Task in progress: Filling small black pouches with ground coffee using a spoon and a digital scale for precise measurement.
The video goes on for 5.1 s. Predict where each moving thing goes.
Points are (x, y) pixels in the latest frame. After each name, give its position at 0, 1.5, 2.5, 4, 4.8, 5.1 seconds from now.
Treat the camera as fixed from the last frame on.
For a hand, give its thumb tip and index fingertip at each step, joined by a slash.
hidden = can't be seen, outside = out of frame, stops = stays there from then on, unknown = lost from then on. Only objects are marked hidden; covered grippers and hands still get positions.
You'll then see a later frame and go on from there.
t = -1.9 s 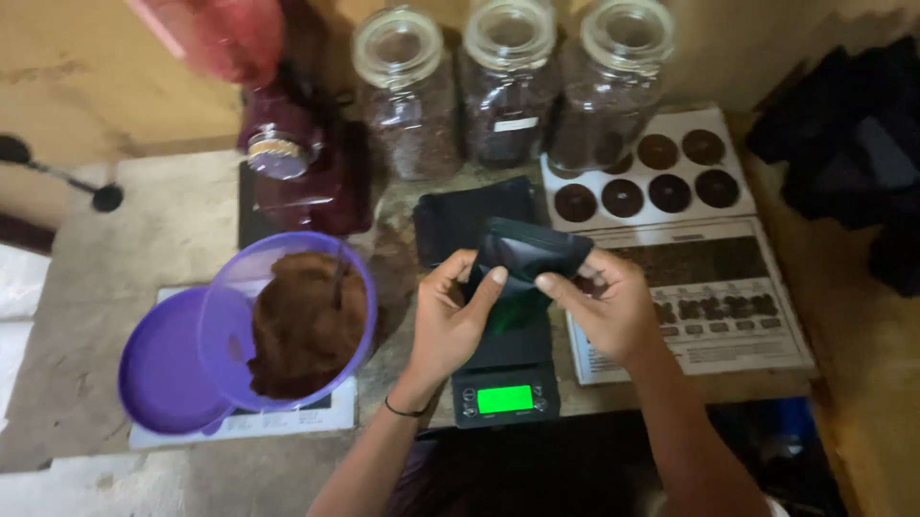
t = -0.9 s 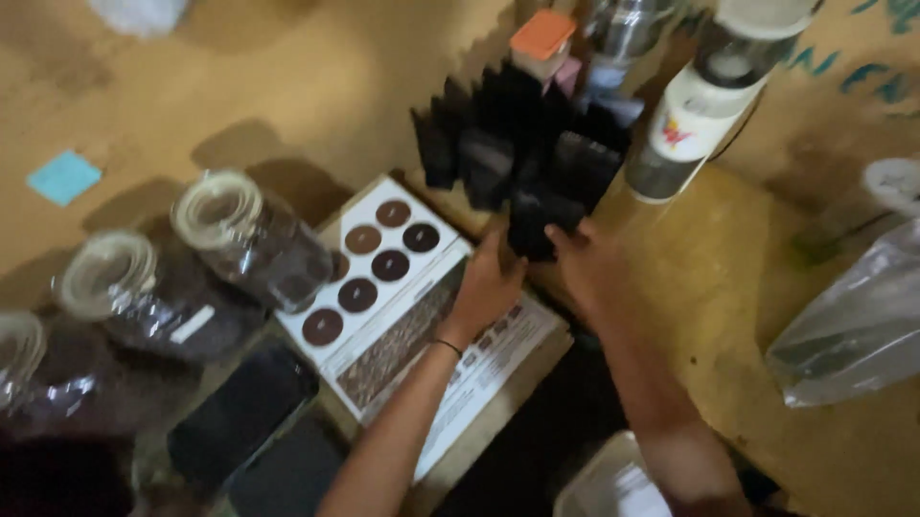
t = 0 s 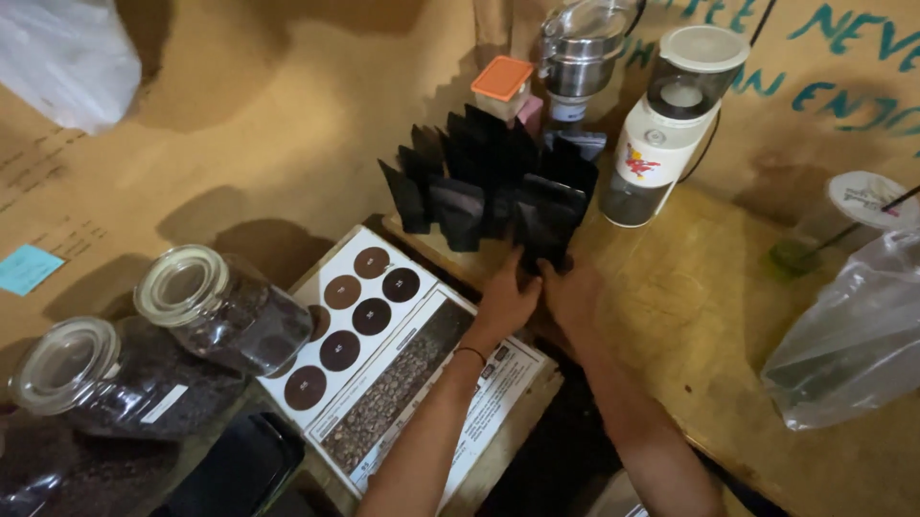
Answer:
black pouch: (237, 467) (241, 468) (232, 479) (222, 470) (202, 493) (197, 496)
left hand: (542, 276)/(521, 245) outside outside outside outside outside
right hand: (542, 257)/(564, 254) outside outside outside outside outside

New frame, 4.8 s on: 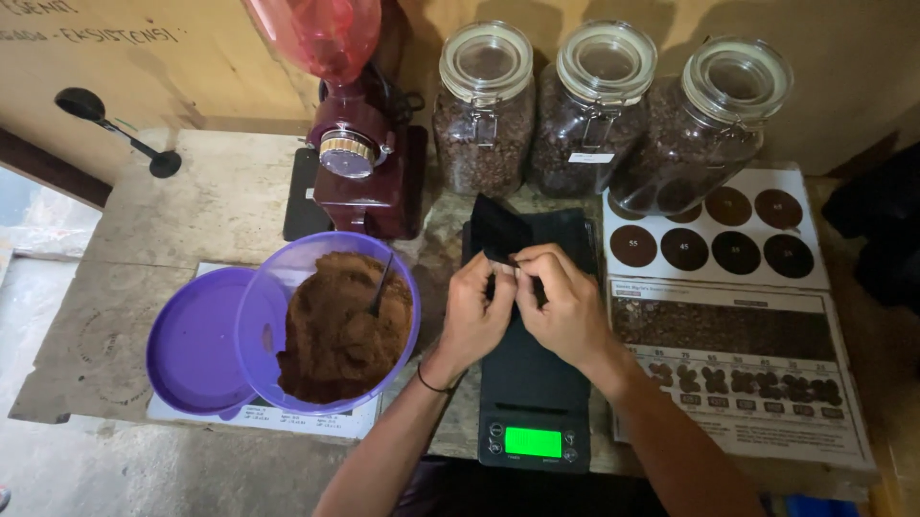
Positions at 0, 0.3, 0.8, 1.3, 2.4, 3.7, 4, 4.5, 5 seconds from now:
black pouch: (499, 233) (493, 232) (517, 225) (492, 226) (582, 254) (576, 246) (572, 242) (533, 250) (537, 258)
left hand: (503, 265)/(516, 280) (495, 263)/(509, 281) (506, 270)/(508, 289) (511, 271)/(503, 297) (490, 247)/(499, 251) (516, 261)/(524, 261) (519, 263)/(522, 261) (531, 268)/(526, 272) (528, 268)/(534, 271)
right hand: (519, 268)/(520, 277) (513, 264)/(506, 260) (537, 264)/(541, 276) (530, 273)/(518, 272) (601, 263)/(600, 253) (607, 228)/(596, 225) (597, 245)/(630, 211) (537, 277)/(536, 252) (545, 271)/(542, 255)

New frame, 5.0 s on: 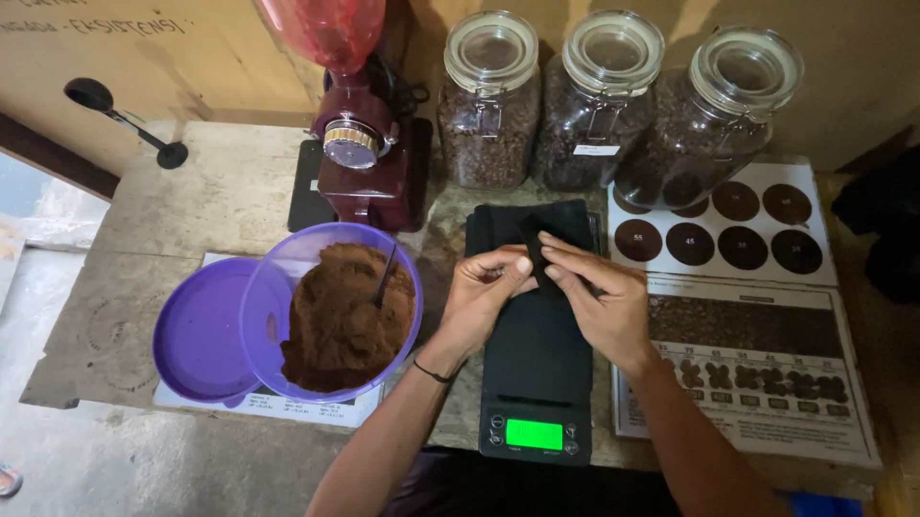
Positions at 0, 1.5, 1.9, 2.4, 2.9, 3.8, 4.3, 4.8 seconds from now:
black pouch: (538, 251) (565, 231) (562, 222) (555, 233) (534, 235) (517, 231) stops
left hand: (529, 261)/(536, 264) (532, 260)/(526, 270) (495, 243)/(500, 265) (489, 243)/(497, 257) (489, 247)/(482, 236) (534, 272)/(538, 249) (534, 272)/(546, 245) (540, 271)/(535, 272)
right hand: (546, 264)/(543, 248) (531, 279)/(531, 279) (631, 220)/(647, 194) (619, 227)/(636, 211) (572, 254)/(584, 240) (555, 303)/(536, 235) (541, 286)/(536, 238) (551, 277)/(531, 244)

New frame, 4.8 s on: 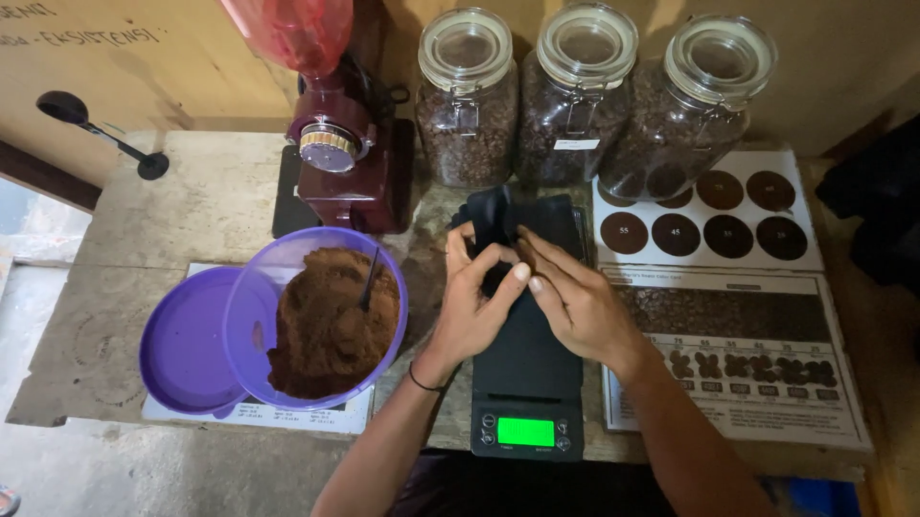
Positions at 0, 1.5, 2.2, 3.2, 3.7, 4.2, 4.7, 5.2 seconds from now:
black pouch: (493, 227) (523, 230) (523, 226) (543, 250) (554, 252) (554, 249) (550, 251) (546, 257)
left hand: (522, 268)/(518, 269) (516, 265)/(514, 282) (520, 265)/(520, 274) (473, 234)/(474, 242) (484, 245)/(483, 253) (481, 238)/(486, 249) (475, 232)/(480, 246) (514, 258)/(490, 220)
right hand: (533, 273)/(513, 241) (528, 272)/(522, 265) (546, 267)/(530, 263) (583, 270)/(581, 255) (593, 272)/(596, 257) (593, 264)/(596, 240) (586, 263)/(593, 236) (605, 264)/(600, 249)

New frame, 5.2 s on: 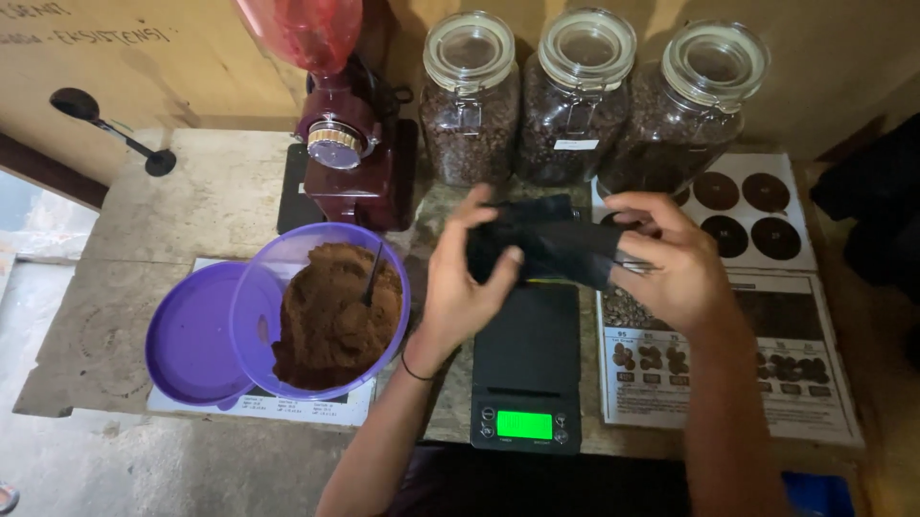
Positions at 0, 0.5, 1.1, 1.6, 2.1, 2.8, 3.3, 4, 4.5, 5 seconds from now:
black pouch: (546, 251) (551, 276) (547, 272) (541, 267) (551, 314) (515, 292) (506, 303) (506, 305) (501, 308) (502, 319)
left hand: (515, 252)/(493, 215) (551, 315)/(558, 247) (495, 221)/(503, 237) (487, 234)/(469, 208) (555, 346)/(581, 294) (535, 281)/(524, 262) (537, 316)/(513, 272) (529, 294)/(515, 267) (497, 318)/(514, 274) (510, 315)/(512, 281)
right hand: (604, 258)/(599, 243) (600, 289)/(571, 285) (604, 298)/(608, 302) (598, 295)/(601, 293) (595, 326)/(571, 323) (528, 325)/(555, 271) (515, 319)/(497, 276) (482, 300)/(517, 281) (476, 316)/(519, 303) (481, 320)/(518, 306)

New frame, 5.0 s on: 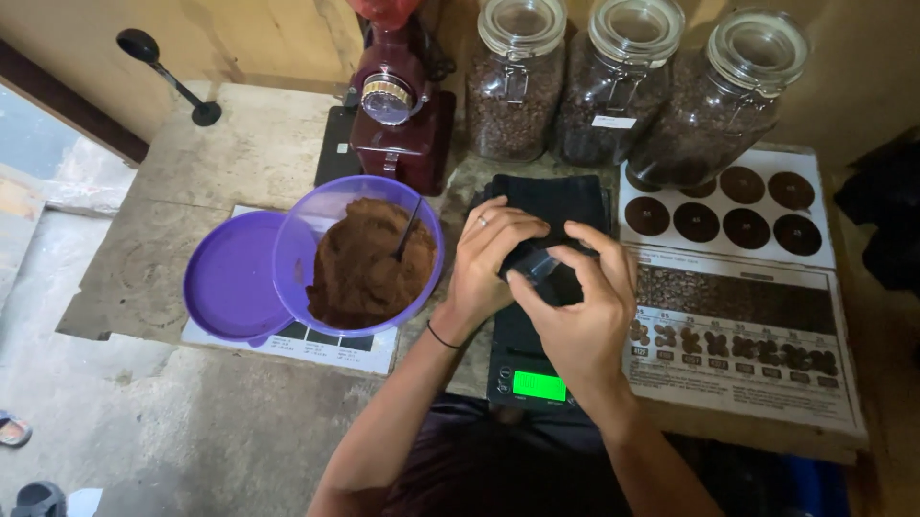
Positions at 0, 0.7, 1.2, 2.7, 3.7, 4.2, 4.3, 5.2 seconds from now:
black pouch: (536, 266) (405, 372) (267, 326) (272, 319) (276, 325) stops
black spoon: (407, 230) (407, 230) (404, 239) (365, 236) (341, 255) (353, 235) (347, 259) (377, 233)
left hand: (546, 261)/(548, 233) (445, 390)/(415, 345) (312, 340)/(271, 298) (308, 353)/(274, 289) stops
right hand: (517, 266)/(554, 253) (479, 228)/(474, 219) (410, 231)/(411, 211) (354, 219)/(359, 231) (325, 223)/(330, 243) (337, 210)/(343, 225) (336, 229)/(339, 246) (356, 213)/(362, 219)

